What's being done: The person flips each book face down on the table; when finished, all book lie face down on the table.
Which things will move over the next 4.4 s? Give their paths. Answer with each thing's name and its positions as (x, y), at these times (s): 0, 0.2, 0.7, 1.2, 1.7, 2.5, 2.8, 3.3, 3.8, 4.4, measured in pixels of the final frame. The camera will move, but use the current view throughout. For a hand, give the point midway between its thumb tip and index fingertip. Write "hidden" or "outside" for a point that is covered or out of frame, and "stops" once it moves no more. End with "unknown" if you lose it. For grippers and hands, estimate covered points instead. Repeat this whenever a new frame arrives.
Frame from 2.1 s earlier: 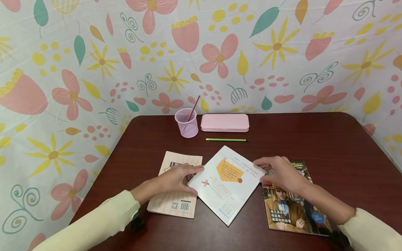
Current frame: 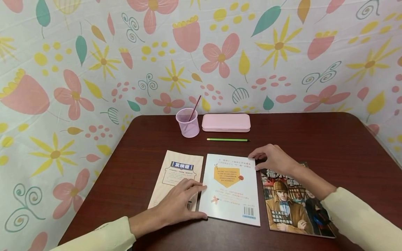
left hand: (214, 202) (214, 203) (214, 204) (214, 205) (214, 206) (212, 197) (211, 187) (227, 177) (256, 179) (273, 197)
right hand: (258, 163) (257, 163) (257, 163) (257, 163) (257, 164) (257, 162) (264, 159) (286, 160) (303, 163) (311, 166)

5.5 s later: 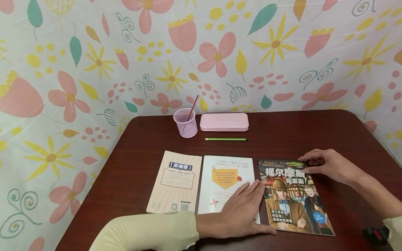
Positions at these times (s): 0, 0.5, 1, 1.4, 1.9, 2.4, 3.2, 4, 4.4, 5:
detective book with black back cover: (293, 195) (293, 194) (295, 193) (296, 192) (296, 193) (297, 193) (298, 191) (298, 185) (297, 176) (305, 157)
left hand: (278, 206) (278, 205) (280, 203) (278, 199) (277, 199) (281, 204) (281, 207) (284, 205) (281, 197) (278, 185)
right hand: (307, 165) (308, 165) (308, 165) (308, 165) (308, 165) (307, 164) (309, 164) (312, 156) (317, 145) (332, 137)

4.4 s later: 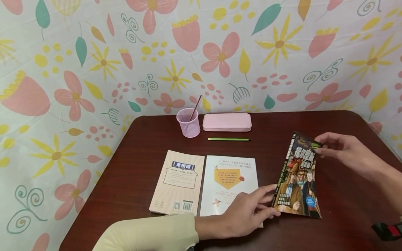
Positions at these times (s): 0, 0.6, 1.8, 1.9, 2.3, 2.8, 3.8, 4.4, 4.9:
detective book with black back cover: (300, 176) (308, 158) (296, 162) (296, 163) (292, 165) (289, 171) (291, 184) (293, 188) (293, 189)
left hand: (284, 197) (280, 185) (261, 173) (261, 174) (261, 179) (263, 183) (270, 199) stops
right hand: (321, 146) (336, 138) (328, 140) (326, 140) (323, 141) (315, 147) (309, 150) (305, 153) (301, 154)

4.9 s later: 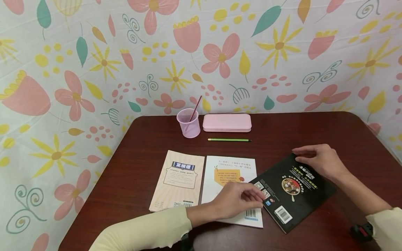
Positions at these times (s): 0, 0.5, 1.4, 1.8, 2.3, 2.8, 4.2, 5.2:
left hand: (270, 202) (266, 183) (264, 183) (264, 183) (265, 186) (265, 191) (272, 206) (278, 216)
right hand: (300, 155) (304, 156) (325, 177) (333, 186) (335, 186) (332, 182) (318, 168) (312, 164)

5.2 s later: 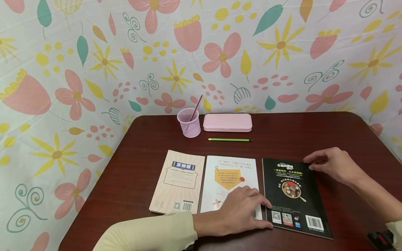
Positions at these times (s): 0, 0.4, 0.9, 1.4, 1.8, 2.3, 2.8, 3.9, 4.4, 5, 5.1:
left hand: (279, 217) (280, 218) (280, 219) (280, 218) (272, 209) (248, 189) (219, 175) (199, 180) stops
right hand: (314, 165) (312, 164) (311, 163) (310, 163) (304, 166) (293, 174) (285, 180) (277, 189) (277, 190) (272, 190) (272, 190)

